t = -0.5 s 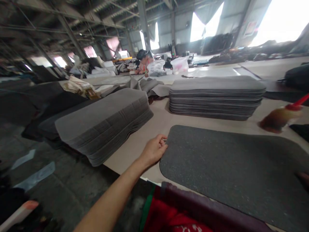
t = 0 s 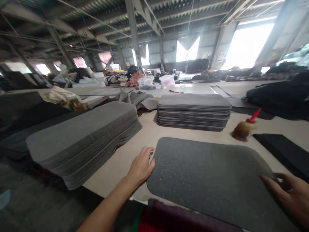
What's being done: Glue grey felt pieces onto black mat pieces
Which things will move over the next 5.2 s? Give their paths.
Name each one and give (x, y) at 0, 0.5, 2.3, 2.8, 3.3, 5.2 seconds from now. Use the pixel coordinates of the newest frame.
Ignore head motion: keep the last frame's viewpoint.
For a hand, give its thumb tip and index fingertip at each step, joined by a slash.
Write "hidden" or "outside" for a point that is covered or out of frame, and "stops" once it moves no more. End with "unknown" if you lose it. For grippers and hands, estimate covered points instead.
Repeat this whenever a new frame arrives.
left hand: (152, 160)/(155, 151) (200, 162)/(200, 154) (150, 154)/(152, 147) (201, 192)/(191, 163) (176, 183)/(170, 159) (168, 212)/(178, 181)

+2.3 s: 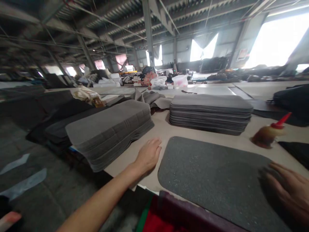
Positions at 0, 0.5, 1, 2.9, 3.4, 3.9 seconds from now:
grey felt piece with black mat backing: (216, 176) (216, 176) (216, 176) (216, 176) (229, 186) (214, 95)
left hand: (163, 148)/(164, 143) (213, 190)/(203, 162) (187, 178)/(182, 156) (178, 203)/(189, 176) (156, 166)/(169, 166) (173, 75)/(174, 77)

